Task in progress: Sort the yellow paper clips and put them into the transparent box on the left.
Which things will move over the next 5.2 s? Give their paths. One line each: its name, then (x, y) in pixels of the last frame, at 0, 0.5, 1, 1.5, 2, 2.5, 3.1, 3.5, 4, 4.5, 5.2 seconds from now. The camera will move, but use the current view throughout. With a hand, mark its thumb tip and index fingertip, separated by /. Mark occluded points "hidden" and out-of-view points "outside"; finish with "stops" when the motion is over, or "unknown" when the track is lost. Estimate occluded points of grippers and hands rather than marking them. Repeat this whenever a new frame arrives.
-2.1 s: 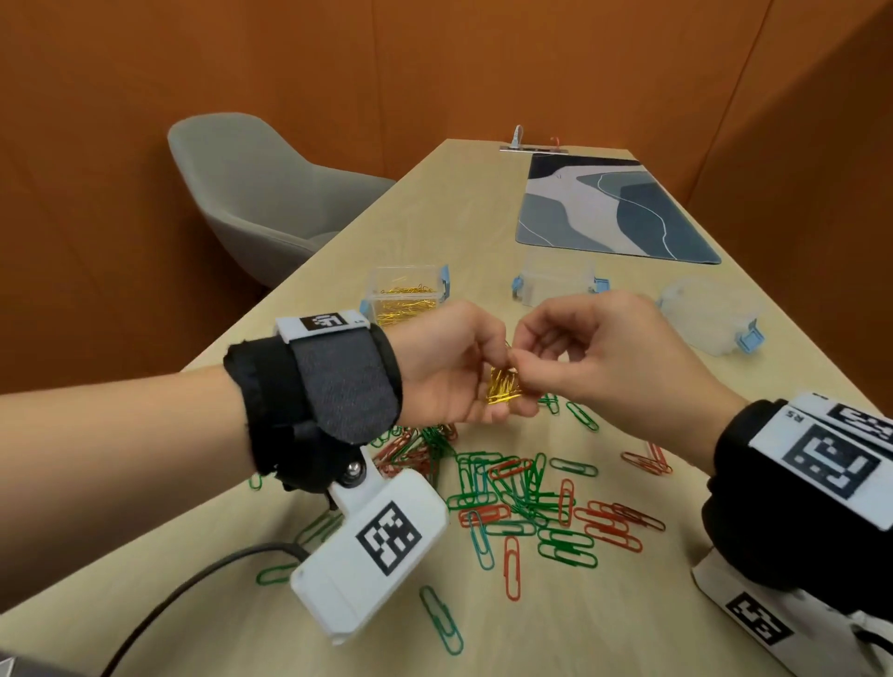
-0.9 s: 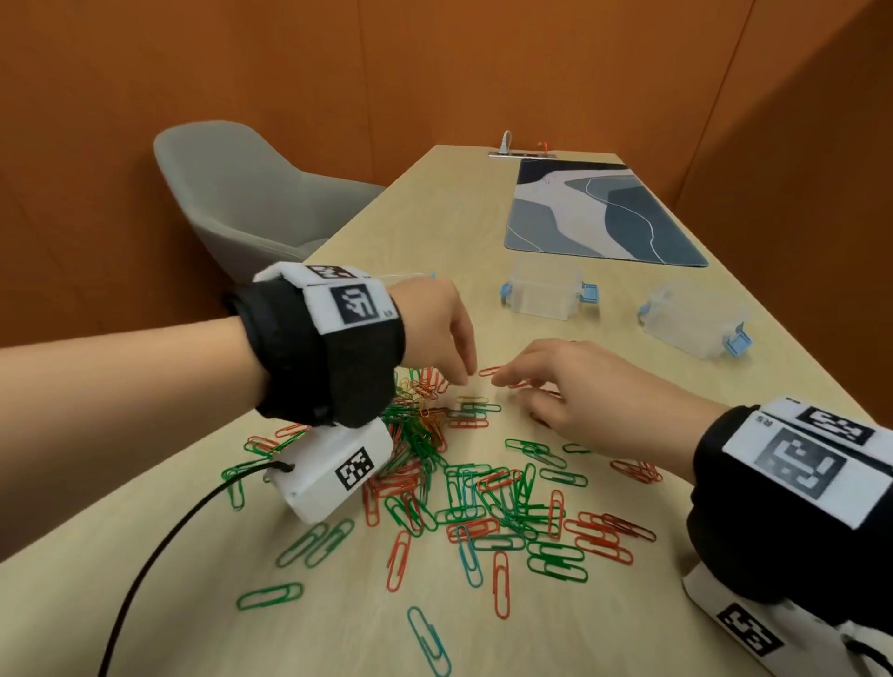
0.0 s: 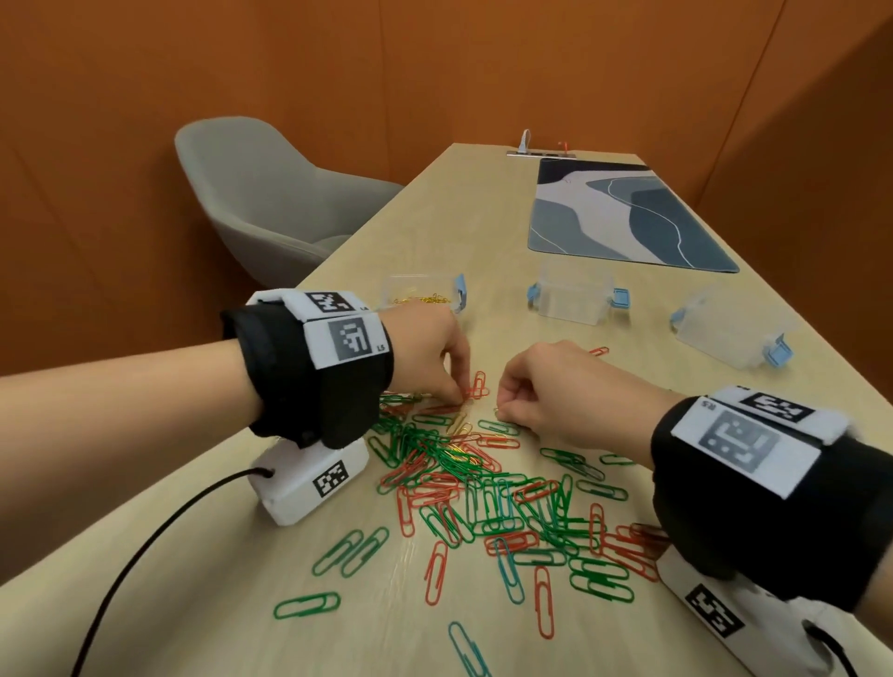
left hand: (471, 395)/(470, 388) (436, 384)/(436, 377) (441, 394)/(439, 387) (445, 377)/(444, 372) (448, 406)/(439, 408) (449, 369)/(432, 368) (454, 372)/(444, 388) (423, 537)/(434, 516) (410, 474)/(406, 477) (412, 473)/(407, 460) (425, 400)/(416, 408)
right hand: (492, 403)/(493, 408) (501, 368)/(477, 377) (486, 409)/(473, 407) (489, 403)/(485, 397) (493, 415)/(494, 424) (452, 376)/(457, 388) (475, 395)/(441, 400) (472, 429)/(453, 420) (488, 419)/(463, 405) (484, 431)/(472, 417) (494, 424)/(490, 428)

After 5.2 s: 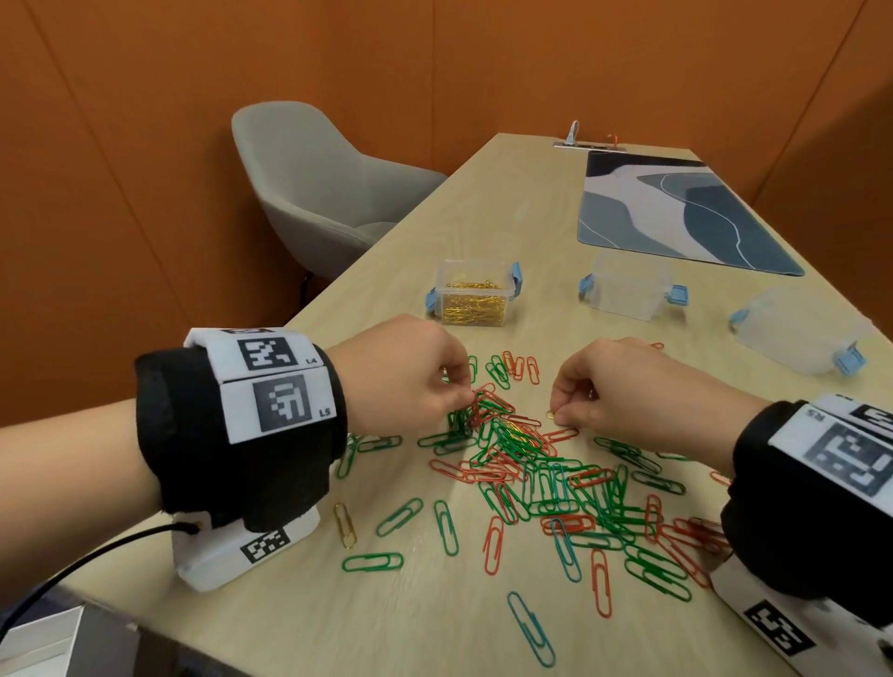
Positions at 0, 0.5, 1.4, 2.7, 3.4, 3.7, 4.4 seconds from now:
bunch of yellow paper clips: hidden (430, 367) hidden hidden hidden hidden (398, 348)
left hand: (485, 381)/(473, 389) (465, 350)/(490, 379) (508, 375)/(496, 393) (541, 432)/(539, 422) (535, 441)/(546, 423) (522, 449)/(508, 440) (435, 321)/(422, 328)
right hand: (549, 411)/(544, 415) (503, 371)/(508, 383) (539, 416)/(527, 433) (543, 411)/(537, 421) stops

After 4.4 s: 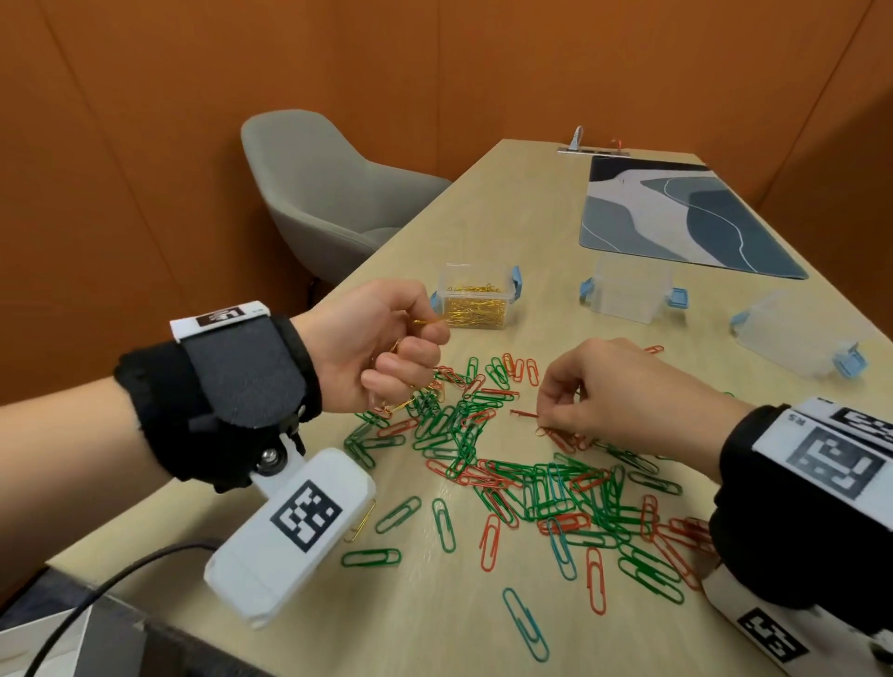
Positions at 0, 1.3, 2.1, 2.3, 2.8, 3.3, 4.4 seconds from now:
bunch of yellow paper clips: (398, 349) hidden (263, 452) (281, 450) (423, 428) hidden hidden
yellow paper clip: (359, 523) (359, 523) (352, 531) (362, 527) (391, 526) (391, 526) (404, 483)
left hand: (434, 323)/(421, 329) (337, 576)/(327, 549) (317, 433)/(305, 450) (331, 430)/(328, 450) (463, 385)/(467, 425) (459, 220)/(454, 235) (407, 492)/(396, 468)
right hand: (535, 410)/(533, 417) (428, 453)/(400, 452) (363, 505)/(364, 522) (378, 503)/(387, 519) (437, 371)/(426, 381) (517, 389)/(502, 372) (466, 469)/(468, 452)

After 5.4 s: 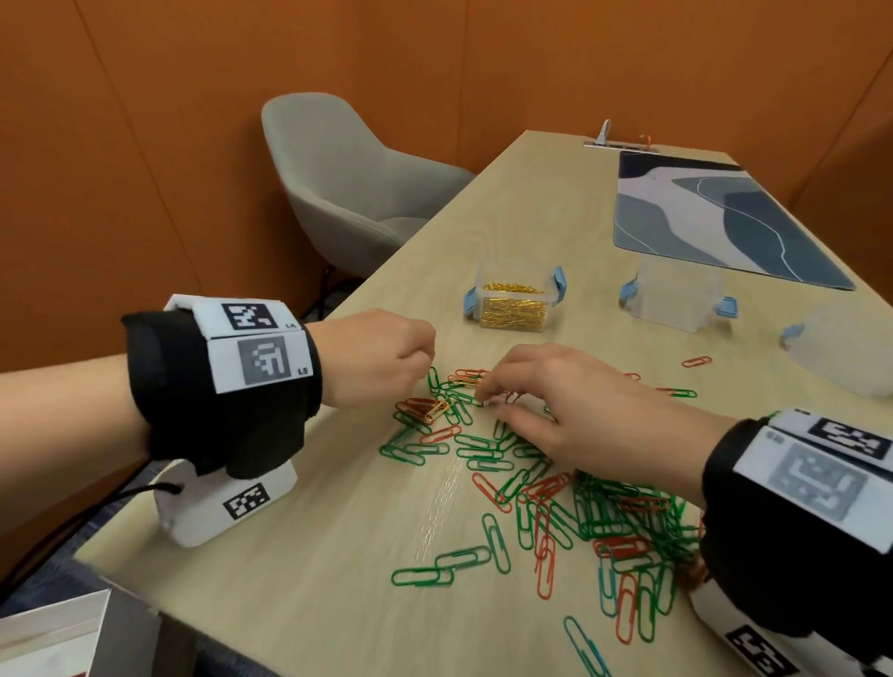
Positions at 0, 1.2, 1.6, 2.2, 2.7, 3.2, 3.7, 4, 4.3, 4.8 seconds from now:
left hand: (431, 353)/(423, 375) (474, 362)/(434, 390) (480, 359)/(430, 390) (456, 339)/(478, 390) (493, 338)/(460, 378) (495, 390)/(481, 389) (504, 434)/(497, 425) (525, 456)/(527, 431) (522, 433)/(507, 429) (525, 447)/(520, 435)
right hand: (487, 398)/(463, 394) (499, 401)/(502, 412) (506, 374)/(481, 377) (523, 370)/(496, 360) (497, 384)/(480, 371) (515, 403)/(502, 408) (541, 413)/(525, 419) (566, 424)/(555, 409) (624, 399)/(601, 411) (602, 413)/(574, 414)

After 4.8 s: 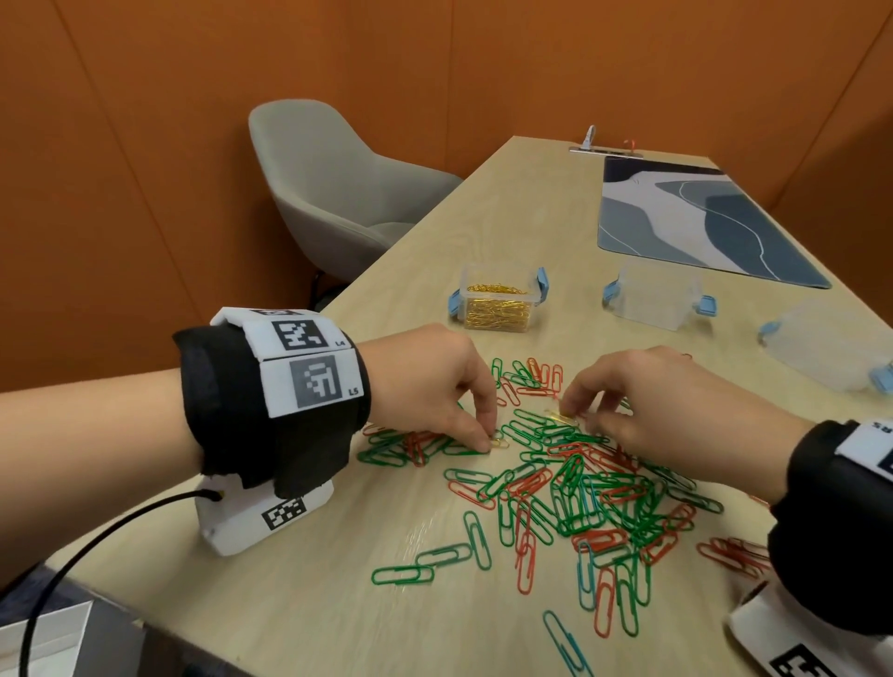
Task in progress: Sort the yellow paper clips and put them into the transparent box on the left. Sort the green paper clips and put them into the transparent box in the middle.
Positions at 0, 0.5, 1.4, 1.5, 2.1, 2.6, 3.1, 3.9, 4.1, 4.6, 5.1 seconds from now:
pile of green and red paper clips: (551, 479) (551, 479) (551, 479) (551, 479) (551, 479) (551, 479) (551, 479) (558, 477) (560, 482) (586, 496) (546, 458)
left hand: (506, 445)/(502, 434) (498, 362)/(465, 392) (469, 362)/(434, 386) (472, 375)/(439, 403) (489, 385)/(483, 425) (535, 386)/(507, 398) (530, 218)/(536, 253) (495, 438)/(491, 384) (343, 599)/(368, 500) (489, 631)/(492, 582) (526, 379)/(514, 371)
right hand: (583, 410)/(556, 412) (547, 415)/(548, 421) (558, 405)/(555, 408) (554, 418)/(555, 427) (547, 401)/(559, 421) (558, 408)/(576, 397) (715, 601)/(687, 522) (687, 554)/(649, 431) (821, 621)/(762, 489) (743, 640)/(727, 539) (627, 415)/(637, 404)

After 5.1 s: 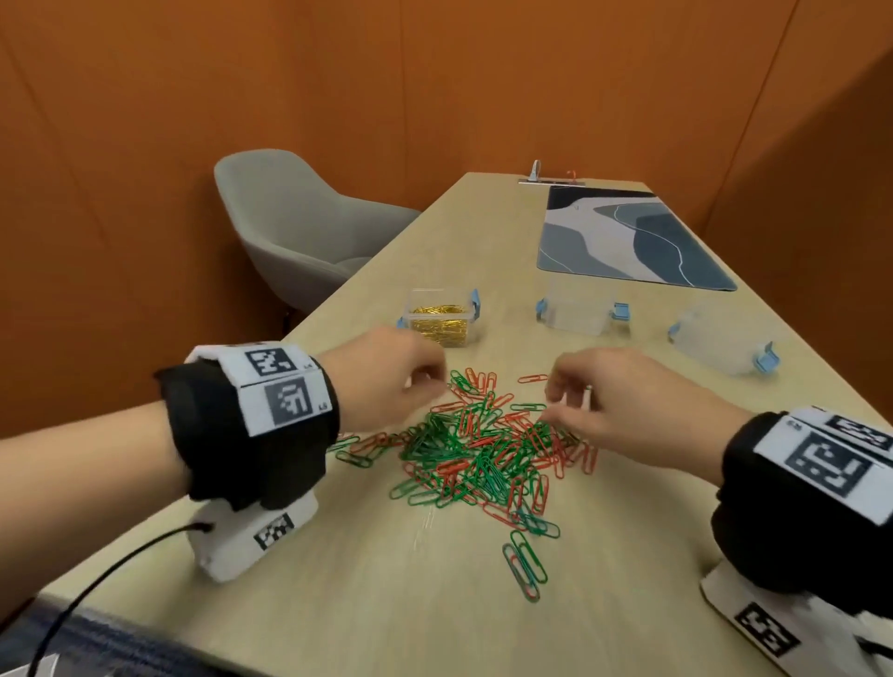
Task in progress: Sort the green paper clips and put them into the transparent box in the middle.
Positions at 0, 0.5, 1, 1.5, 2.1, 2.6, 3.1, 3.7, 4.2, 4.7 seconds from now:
pile of green and red paper clips: (477, 452) (480, 451) (484, 455) (479, 460) (480, 461) (487, 468) (477, 462) (464, 453) (458, 473) (438, 460)
bunch of green paper clips: hidden hidden hidden hidden hidden hidden (490, 416) (415, 381) (432, 425) hidden
left hand: (455, 384)/(448, 379) (476, 385)/(465, 386) (443, 390)/(429, 407) (477, 385)/(484, 388) (496, 439)/(515, 401) (502, 492)/(528, 460) (486, 429)/(484, 421) (415, 379)/(427, 386) (454, 385)/(464, 416) (402, 446)/(384, 441)
right hand: (541, 408)/(552, 399) (564, 401)/(567, 399) (542, 406)/(528, 413) (514, 442)/(517, 422) (515, 465)/(519, 428) (513, 479)/(501, 440) (508, 471)/(498, 446) (491, 431)/(480, 430) (448, 410)/(435, 403) (428, 445)/(403, 429)

